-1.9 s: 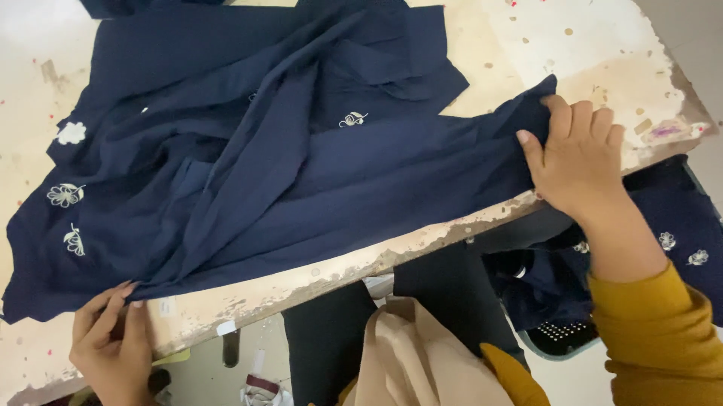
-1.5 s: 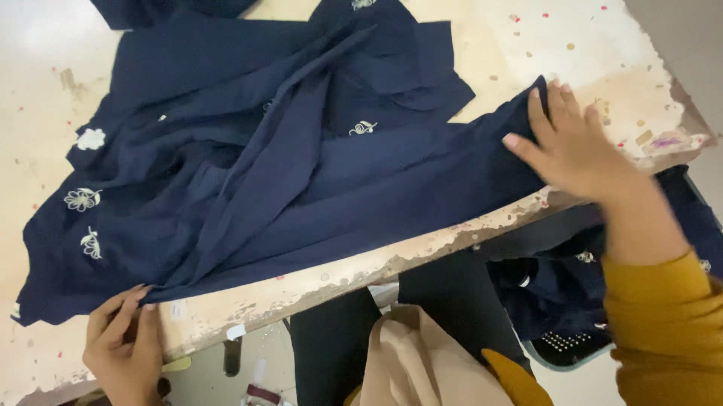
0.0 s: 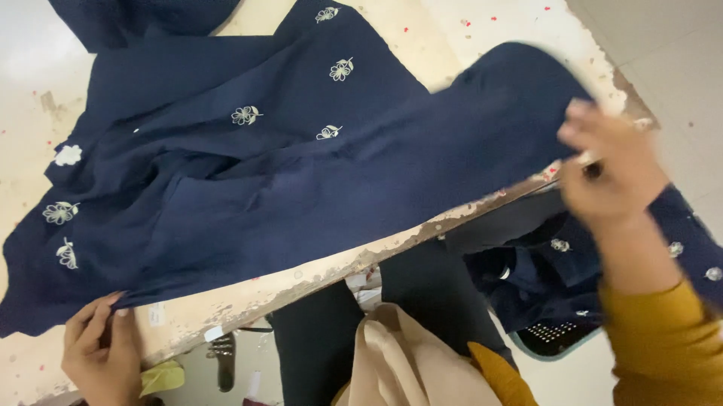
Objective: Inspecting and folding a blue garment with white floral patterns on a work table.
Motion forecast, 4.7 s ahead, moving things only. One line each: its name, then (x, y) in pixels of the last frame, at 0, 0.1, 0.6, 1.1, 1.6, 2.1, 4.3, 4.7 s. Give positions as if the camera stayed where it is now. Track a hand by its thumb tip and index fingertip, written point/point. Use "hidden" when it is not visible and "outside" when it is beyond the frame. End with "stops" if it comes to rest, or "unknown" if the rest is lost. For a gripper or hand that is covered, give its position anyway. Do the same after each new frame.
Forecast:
navy garment with white embroidered flowers: (260, 169) (260, 171) (261, 168) (255, 174) (237, 171) (238, 172) (216, 210) (280, 205)
left hand: (120, 309)/(119, 297) (121, 310)/(120, 296) (121, 307)/(119, 296) (95, 310)/(97, 298) (95, 309)/(95, 300) (94, 309)/(94, 298) outside outside
right hand: (572, 140)/(560, 129) (539, 162)/(530, 149) (510, 185)/(511, 161) (549, 173)/(540, 172) (568, 195)/(559, 195) (572, 199)/(581, 177) (300, 58)/(276, 30) unknown

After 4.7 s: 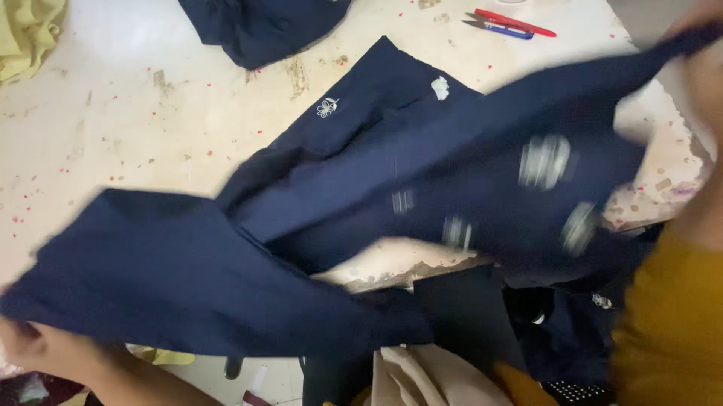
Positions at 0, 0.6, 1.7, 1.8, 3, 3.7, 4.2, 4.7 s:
navy garment with white embroidered flowers: (328, 209) (341, 241) (335, 237) (334, 236) (323, 244) stops
left hand: (18, 323)/outside (60, 314)/(45, 320) (89, 301)/(103, 299) (90, 302)/(107, 299) (97, 299)/(112, 298) stops

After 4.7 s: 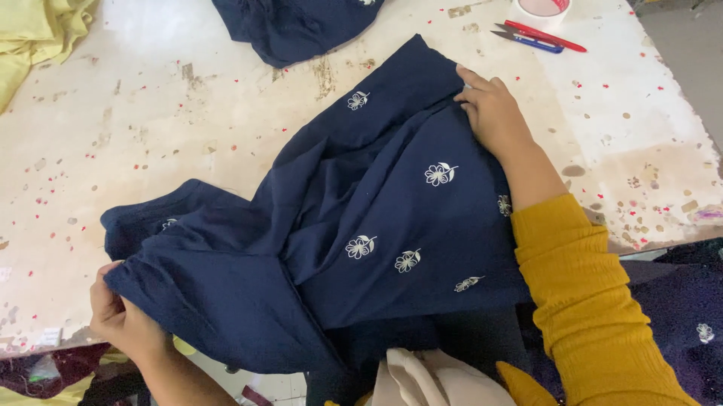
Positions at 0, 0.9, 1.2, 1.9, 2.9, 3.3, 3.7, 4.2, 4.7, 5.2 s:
navy garment with white embroidered flowers: (339, 231) (362, 232) (347, 196) (396, 176) (375, 163) (380, 170) (368, 184) (445, 150) (407, 148) (392, 138)
left hand: (120, 275)/(134, 273) (19, 295)/(43, 313) (63, 257)/(43, 255) (163, 246)/(175, 228) (157, 242)/(151, 225) (348, 109)/(344, 93) (203, 215)/(122, 268) (449, 110)/(439, 93) (361, 169)/(380, 147) (366, 242)/(346, 198)

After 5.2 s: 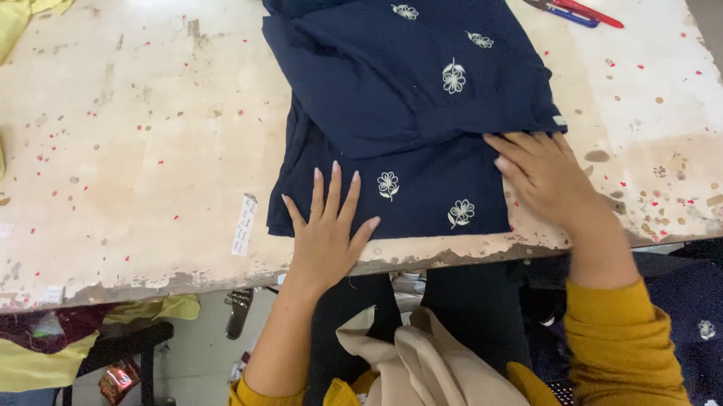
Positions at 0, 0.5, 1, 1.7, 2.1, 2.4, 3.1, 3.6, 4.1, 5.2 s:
navy garment with white embroidered flowers: (412, 113) (403, 112) (399, 120) (396, 123) (397, 132) (397, 137) (397, 142) (402, 129) stops
left hand: (378, 223)/(360, 175) (304, 208)/(302, 210) (278, 178)/(275, 180) (293, 177)/(287, 181) (290, 174)/(289, 180) (291, 177)/(289, 184) (302, 253)/(300, 224) (285, 195)/(290, 204) (289, 194)/(294, 204) (298, 216)/(297, 214)
right hand: (502, 160)/(484, 139) (489, 178)/(484, 179) (488, 151)/(490, 145) (436, 198)/(427, 190) (499, 178)/(498, 172) (490, 241)/(497, 223) (492, 239)/(486, 231) (487, 164)/(489, 160) (365, 230)/(365, 212) (474, 225)/(481, 202)

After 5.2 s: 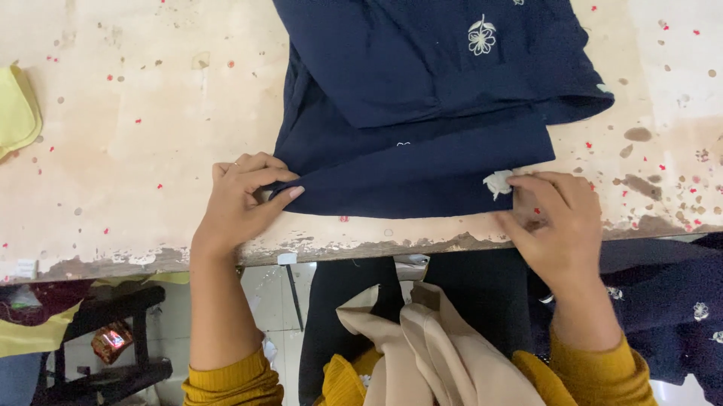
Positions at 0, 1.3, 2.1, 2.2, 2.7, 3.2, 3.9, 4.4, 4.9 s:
navy garment with white embroidered flowers: (429, 99) (432, 178) outside (622, 352) stops
navy garment with white embroidered flowers: hidden outside outside outside outside outside (398, 20) (399, 34) (407, 87)
left hand: (303, 192)/(301, 190) (343, 83)/(353, 58) (356, 94)/(359, 87) (351, 92)/(353, 83) (343, 66)/(331, 34) (312, 34)/outside (347, 70)/(273, 17) (344, 68)/(291, 17) (321, 38)/(294, 25)
right hand: (500, 209)/(511, 184) (472, 145)/(484, 123) (664, 322)/(696, 301) (651, 284)/(643, 283) outside (387, 15)/(398, 32) (609, 109)/(595, 136) (394, 78)/outside (337, 248)/(346, 247)

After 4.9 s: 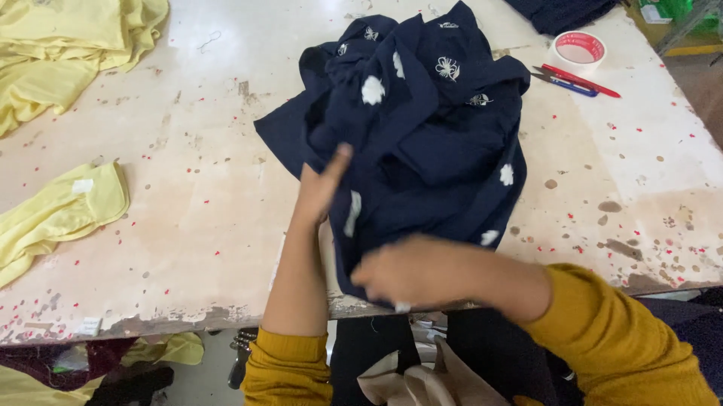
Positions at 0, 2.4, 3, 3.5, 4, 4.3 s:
navy garment with white embroidered flowers: (418, 169) hidden (437, 195) (448, 225) (431, 194) (439, 196)
left hand: (353, 139)/(332, 130) (534, 202)/(525, 144) (295, 169)/(300, 105) (355, 335)/(366, 309) (319, 210)/(306, 196) (373, 281)/(347, 256)

